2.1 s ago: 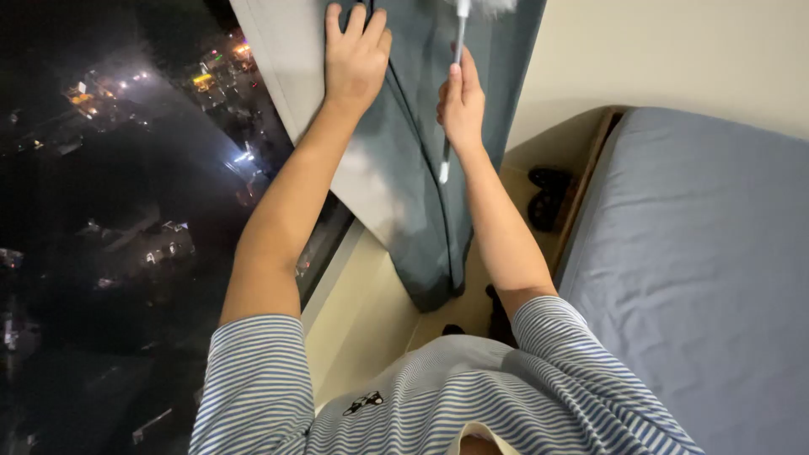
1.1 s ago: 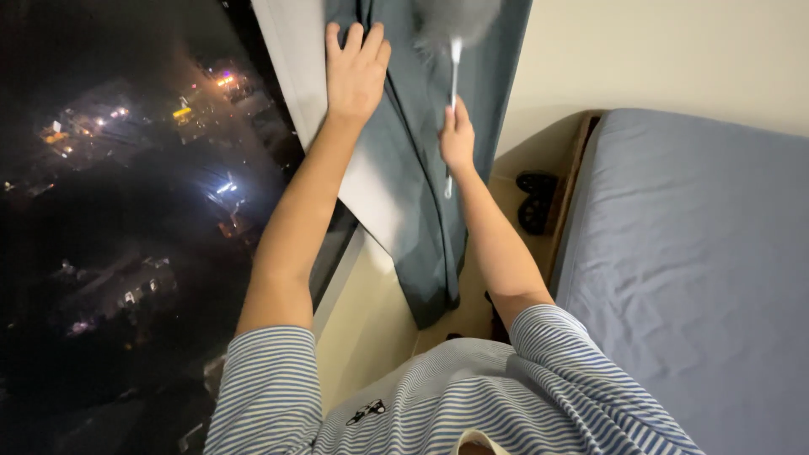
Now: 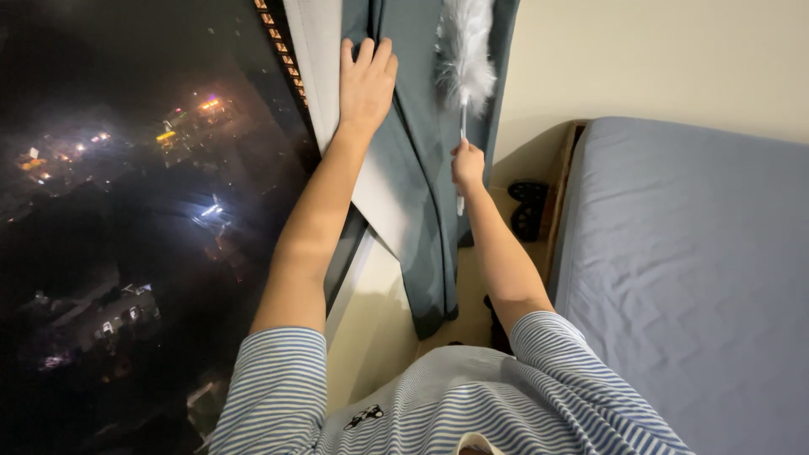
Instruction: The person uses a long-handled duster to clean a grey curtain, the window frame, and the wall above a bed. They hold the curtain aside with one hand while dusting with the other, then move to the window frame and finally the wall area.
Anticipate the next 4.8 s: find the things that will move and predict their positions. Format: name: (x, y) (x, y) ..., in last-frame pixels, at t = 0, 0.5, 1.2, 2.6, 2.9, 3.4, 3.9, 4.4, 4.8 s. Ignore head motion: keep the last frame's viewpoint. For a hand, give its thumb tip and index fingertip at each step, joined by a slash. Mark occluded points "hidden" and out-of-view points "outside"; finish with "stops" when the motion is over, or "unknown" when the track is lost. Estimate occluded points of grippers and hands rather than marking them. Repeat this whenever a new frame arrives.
grey feather duster: (465, 91) (456, 43) (459, 46) (476, 120) (478, 21) (474, 50) (447, 40) (458, 16) (427, 52)
grey two-tone curtain: (404, 145) (412, 151) (415, 152) (416, 148) (411, 137) (406, 133) (404, 134) (400, 139) (388, 131)
left hand: (387, 72)/(387, 59) (394, 68)/(395, 51) (403, 71)/(401, 59) (401, 76)/(397, 64) (398, 79)/(394, 72) (393, 78)/(389, 73) (376, 80)/(366, 68) (378, 99)/(372, 90) (369, 88)/(363, 79)
right hand: (462, 136)/(452, 152) (457, 102)/(448, 121) (462, 87)/(446, 109) (462, 164)/(452, 169) (462, 111)/(456, 96) (461, 123)/(453, 124) (445, 118)/(441, 115) (448, 103)/(450, 84) (425, 128)/(416, 119)

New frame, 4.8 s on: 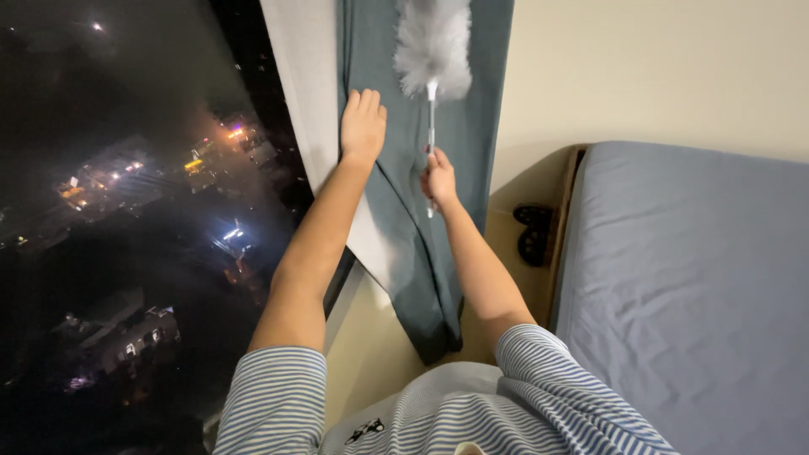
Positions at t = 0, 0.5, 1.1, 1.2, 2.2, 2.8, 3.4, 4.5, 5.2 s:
grey feather duster: (432, 83) (432, 51) (437, 15) (452, 55) (463, 115) (444, 76) (458, 140) (450, 162) (461, 112)
grey two-tone curtain: (397, 158) (393, 152) (401, 154) (402, 156) (398, 160) (404, 168) (409, 181) (419, 181) (416, 173)
left hand: (378, 118)/(373, 110) (377, 135)/(373, 134) (388, 146)/(385, 141) (389, 143)/(385, 137) (385, 150)/(380, 147) (395, 159)/(391, 153) (400, 165)/(397, 147) (413, 175)/(409, 171) (415, 181)/(407, 174)
right hand: (432, 153)/(423, 146) (433, 134)/(427, 123) (437, 105)/(431, 96) (449, 130)/(448, 127) (458, 185)/(462, 173) (442, 167)/(440, 156) (445, 212)/(442, 204) (456, 241)/(461, 233) (466, 195)/(467, 182)

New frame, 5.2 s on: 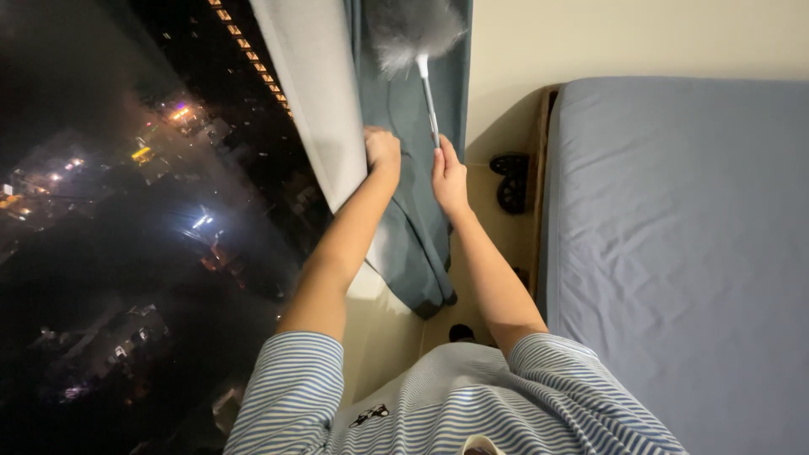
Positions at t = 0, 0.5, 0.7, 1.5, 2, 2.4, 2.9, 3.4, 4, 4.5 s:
grey feather duster: (421, 58) (450, 93) (420, 16) (425, 38) (453, 144) (413, 125) (407, 100) (449, 170) (438, 127) (428, 101)
grey two-tone curtain: (382, 133) (364, 134) (360, 134) (360, 138) (372, 145) (377, 148) (381, 150) (377, 153) (377, 159) (378, 163)
left hand: (382, 141)/(373, 135) (375, 152)/(371, 145) (369, 154)/(365, 151) (370, 153)/(366, 153) (372, 147)/(372, 146) (372, 146)/(372, 145) (373, 149)/(370, 147) (369, 150)/(367, 149) (372, 153)/(370, 152) (375, 159)/(372, 154)
right hand: (438, 149)/(437, 136) (448, 160)/(447, 158) (430, 105)/(432, 89) (432, 135)/(426, 129) (443, 203)/(441, 205) (422, 211)/(421, 214) (421, 191)/(417, 192) (446, 219)/(445, 225) (441, 189)/(440, 192) (433, 179)/(427, 179)

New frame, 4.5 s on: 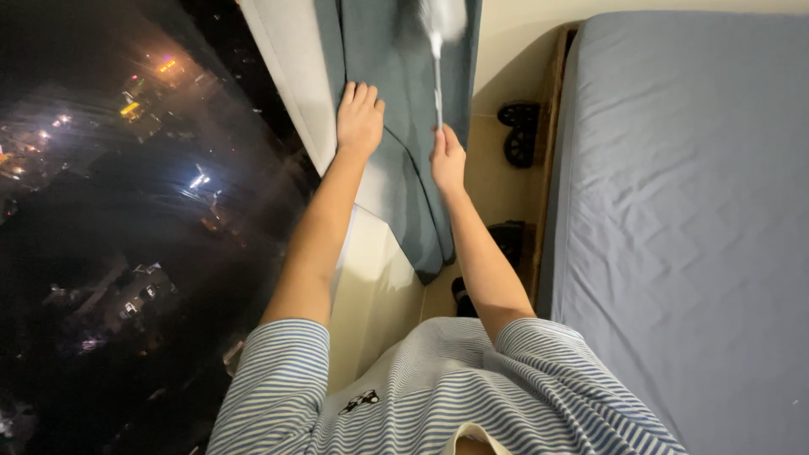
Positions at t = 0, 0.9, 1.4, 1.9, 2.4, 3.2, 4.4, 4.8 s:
grey feather duster: (436, 43) (405, 90) (435, 91) (432, 83) outside outside (433, 2) (463, 27)
grey two-tone curtain: (382, 114) (385, 120) (384, 119) (381, 120) (367, 90) (356, 56) (360, 77) (346, 79)
left hand: (379, 109)/(375, 103) (380, 115)/(374, 106) (379, 116)/(369, 106) (379, 119)/(375, 122) (381, 114)/(379, 110) (372, 113)/(367, 104) (363, 109)/(355, 103) (368, 125)/(366, 111)
right hand: (440, 132)/(434, 131) (424, 178)/(422, 173) (437, 169)/(434, 166) (435, 151)/(433, 155) (419, 108)/(408, 108) (423, 113)/(418, 112) (436, 92)/(435, 92) (457, 105)/(456, 110)

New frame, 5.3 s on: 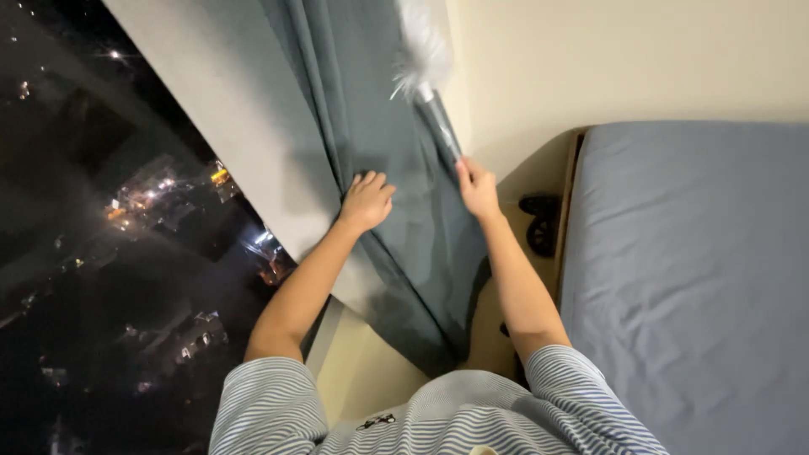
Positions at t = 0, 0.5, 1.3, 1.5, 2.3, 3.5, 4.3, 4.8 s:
grey feather duster: (426, 86) (407, 110) (422, 153) (406, 84) (418, 143) (357, 118) (387, 106) (402, 44)
grey two-tone curtain: (341, 152) (312, 148) (263, 171) (262, 172) (253, 192) (268, 193) (269, 192) (355, 147)
left hand: (389, 201)/(390, 192) (417, 177)/(436, 165) (349, 197)/(333, 193) (345, 206)/(327, 201) (326, 204)/(310, 199) (310, 202)/(301, 204) (333, 205)/(331, 195) (304, 133)/(294, 113)
right hand: (459, 163)/(458, 159) (459, 177)/(457, 169) (436, 222)/(433, 223) (413, 172)/(404, 166) (425, 216)/(425, 214) (388, 197)/(387, 187) (405, 184)/(406, 177) (409, 157)/(407, 145)

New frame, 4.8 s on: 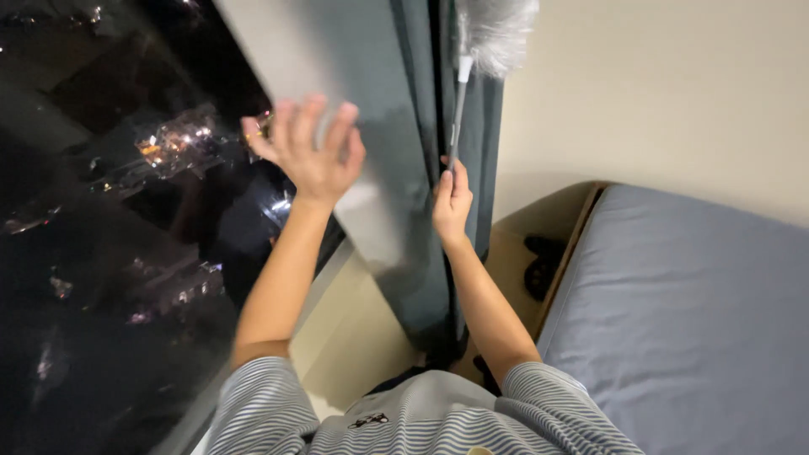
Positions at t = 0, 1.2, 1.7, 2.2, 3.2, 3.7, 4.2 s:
grey feather duster: (468, 58) outside outside outside outside outside outside
grey two-tone curtain: (398, 152) (434, 128) (448, 135) (455, 148) (465, 91) (463, 103) (462, 178)
left hand: (352, 126)/(348, 106) outside outside (420, 50)/outside (451, 78)/(428, 45) (442, 58)/(411, 22) (466, 79)/(422, 38)
right hand: (447, 170)/(447, 158) (434, 14)/outside (447, 7)/outside (464, 19)/outside (463, 79)/(474, 41) (485, 99)/(494, 66) (498, 116)/(505, 72)

